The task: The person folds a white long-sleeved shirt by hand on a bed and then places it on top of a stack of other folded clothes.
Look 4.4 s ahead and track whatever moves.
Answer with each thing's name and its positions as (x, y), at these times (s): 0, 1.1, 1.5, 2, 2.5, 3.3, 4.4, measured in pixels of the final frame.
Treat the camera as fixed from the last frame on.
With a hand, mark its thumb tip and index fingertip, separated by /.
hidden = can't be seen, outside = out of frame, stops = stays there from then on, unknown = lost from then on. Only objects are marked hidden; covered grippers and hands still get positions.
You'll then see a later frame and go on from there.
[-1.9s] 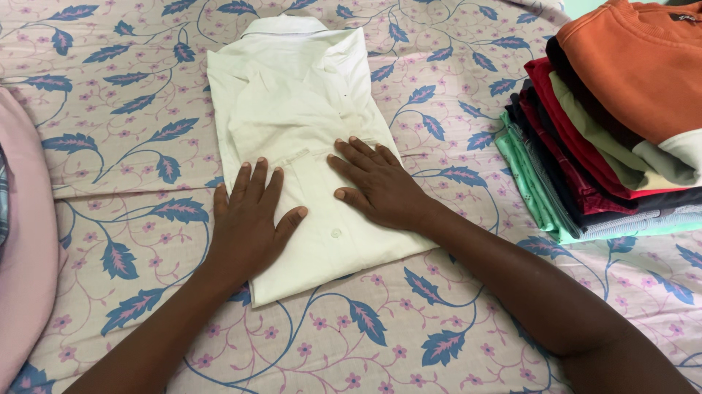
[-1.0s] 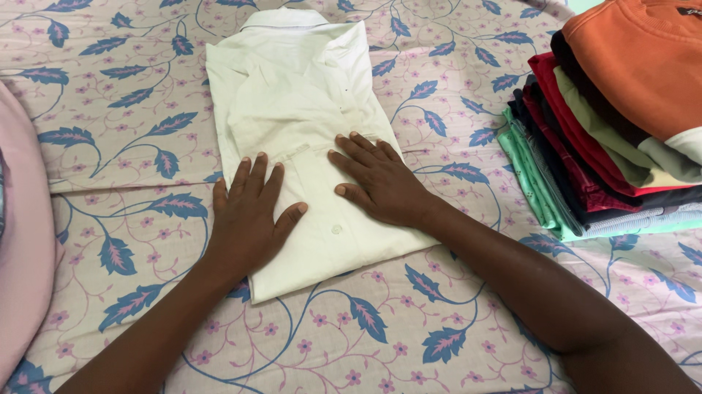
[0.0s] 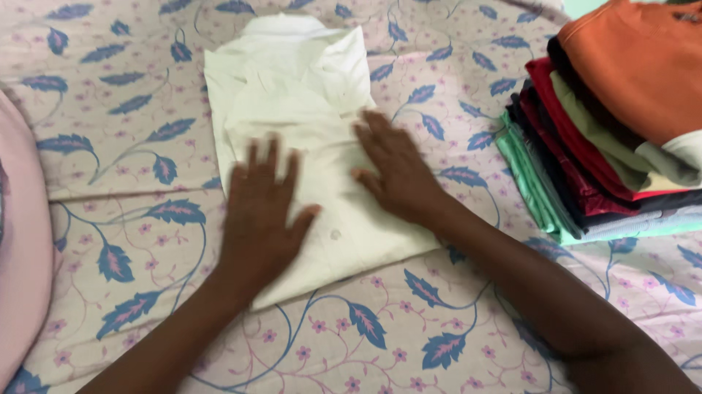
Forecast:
white long-sleeved shirt: (309, 162) (309, 162) (309, 162) (311, 162) (321, 187) (341, 229) (331, 227)
left hand: (316, 213)/(291, 161) (295, 136)/(266, 105) (297, 132)/(262, 95) (371, 263)/(357, 203) (331, 284)/(340, 253) (380, 108)/(360, 100) (329, 94)/(322, 90)
right hand: (355, 177)/(359, 132) (310, 125)/(322, 91) (335, 119)/(353, 85) (394, 94)/(405, 81) (395, 93)/(404, 81) (417, 89)/(409, 78) (376, 116)/(386, 113)

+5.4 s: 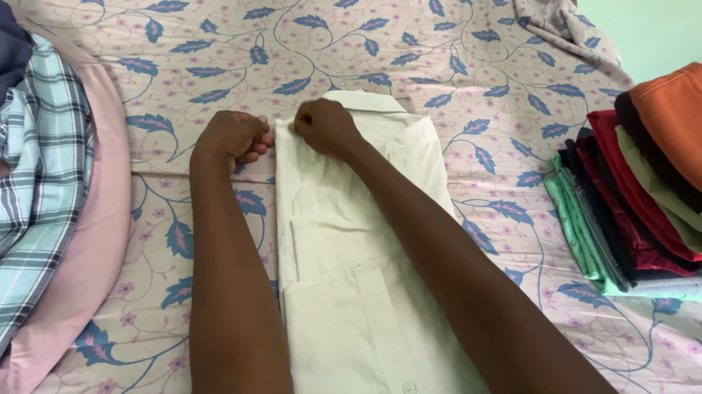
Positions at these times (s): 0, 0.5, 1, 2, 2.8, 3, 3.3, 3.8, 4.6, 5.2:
left hand: (264, 121)/(268, 133) (288, 135)/(275, 140) (282, 133)/(272, 132) (390, 129)/(374, 109) (324, 150)/(311, 129) (325, 169)/(315, 143) (316, 157)/(310, 153) (329, 150)/(321, 138) (437, 237)/(429, 208) (375, 284)/(370, 247)
right hand: (292, 127)/(302, 125) (389, 113)/(389, 111) (425, 145)/(438, 116) (376, 154)/(384, 122) (380, 157)/(371, 154) (346, 201)/(344, 201) (387, 199)/(394, 198) (413, 180)/(422, 185) (432, 140)/(438, 124) (412, 261)/(392, 234)

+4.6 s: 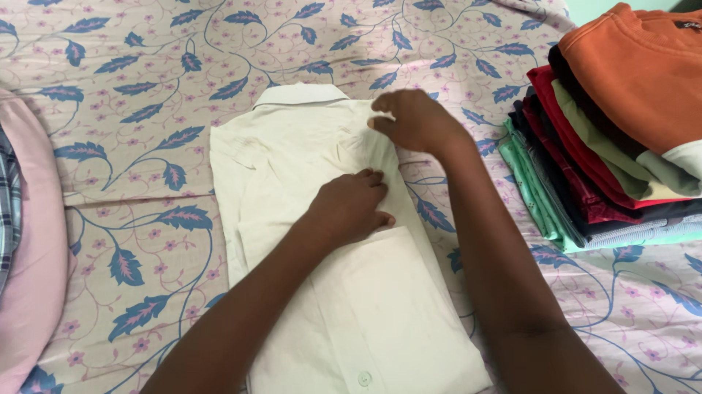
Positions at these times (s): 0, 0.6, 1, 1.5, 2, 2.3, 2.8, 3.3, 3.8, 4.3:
white long-sleeved shirt: (329, 241) (324, 234) (323, 234) (326, 239) (318, 253) (318, 264) (316, 262) (317, 259) (328, 260) (327, 261)
left hand: (390, 221)/(379, 192) (324, 280)/(314, 244) (349, 290)/(337, 257) (303, 234)/(297, 213) (223, 352)/(268, 304) outside/(298, 334) (225, 362)/(276, 313) (265, 293)/(267, 279) (219, 361)/(252, 297) (252, 380)/(295, 340)
right hand: (369, 123)/(375, 107) (357, 251)/(337, 227) (353, 277)/(348, 251) (375, 235)/(374, 223) (440, 308)/(398, 274) (441, 332)/(388, 291) (446, 284)/(407, 257) (401, 263)/(395, 247) (451, 285)/(424, 248) (445, 330)/(417, 301)

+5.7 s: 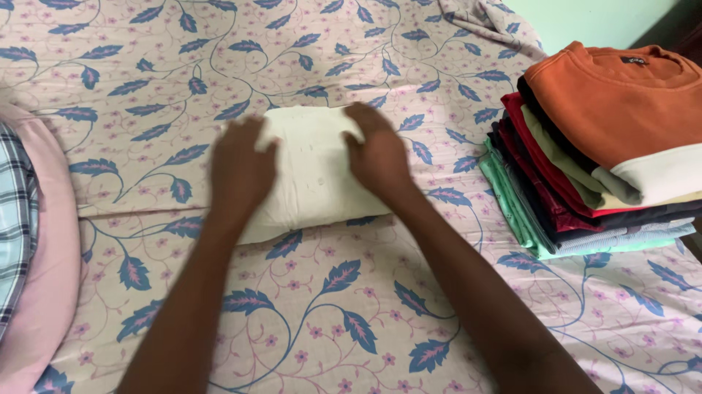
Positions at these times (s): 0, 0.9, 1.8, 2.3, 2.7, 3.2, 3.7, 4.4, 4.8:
white long-sleeved shirt: (311, 173) (305, 175) (305, 175) (305, 175) (309, 169) (276, 143) (270, 77) (286, 182) (293, 203)
left hand: (277, 147)/(262, 124) (258, 169)/(228, 147) (297, 170)/(286, 143) (292, 172)/(277, 145) (238, 149)/(240, 142) (173, 132)/(186, 127) (163, 133)/(213, 117) (185, 128)/(208, 125) (204, 145)/(220, 147)
right hand: (347, 141)/(348, 117) (324, 154)/(347, 127) (305, 163)/(313, 133) (302, 183)/(313, 148) (298, 229)/(277, 180) (301, 172)/(286, 142) (338, 81)/(335, 79) (323, 210)/(320, 211) (309, 244)/(304, 254)

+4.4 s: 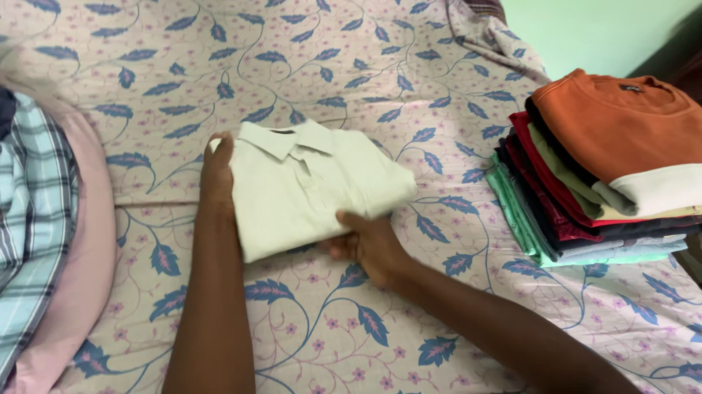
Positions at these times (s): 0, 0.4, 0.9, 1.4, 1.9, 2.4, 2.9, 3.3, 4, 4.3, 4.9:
white long-sleeved shirt: (309, 186) (312, 206) (311, 207) (315, 208) stops
left hand: (220, 134)/(237, 132) (234, 150)/(247, 152) (234, 155)/(229, 152) (235, 150)/(225, 140) (293, 163)/(282, 154) (308, 169)/(287, 159) (307, 171)/(288, 158) (308, 172)/(288, 158) (308, 171)/(288, 158) (311, 152)/(296, 128) (273, 159)/(254, 139)
right hand: (342, 213)/(338, 215) (332, 242)/(326, 252) (362, 163)/(365, 158) (370, 165)/(380, 150) (370, 169)/(379, 155) (369, 168)/(378, 156) (368, 168)/(377, 156) (368, 168)/(377, 156) (367, 167)/(376, 156) (353, 156)/(359, 131) (342, 176)/(359, 148)

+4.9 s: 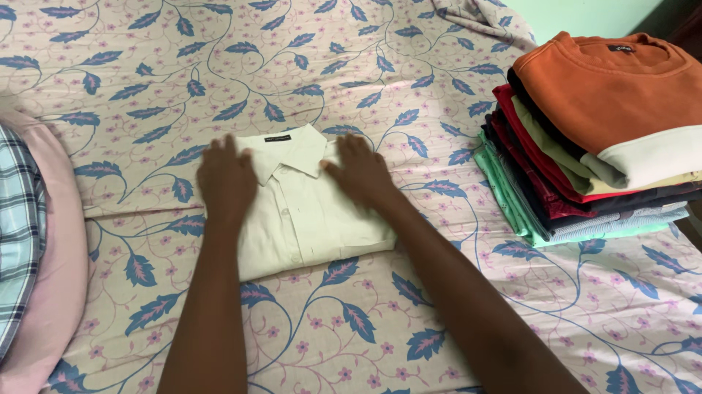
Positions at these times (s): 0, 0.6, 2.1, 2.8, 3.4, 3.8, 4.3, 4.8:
white long-sleeved shirt: (303, 202) (306, 201) (300, 209) (300, 209) (300, 209) (300, 214) stops
left hand: (252, 155)/(230, 136) (220, 152)/(222, 139) (297, 172)/(281, 148) (275, 194)/(251, 170) (291, 205)/(288, 191) (233, 215)/(206, 214) (227, 206)/(227, 208) (239, 215)/(240, 207)
right hand: (324, 168)/(342, 138) (354, 141)/(359, 135) (306, 181)/(317, 149) (328, 208)/(345, 184) (317, 209)/(327, 180) (381, 185)/(394, 198) (377, 192)/(380, 196) (361, 202)/(356, 192)

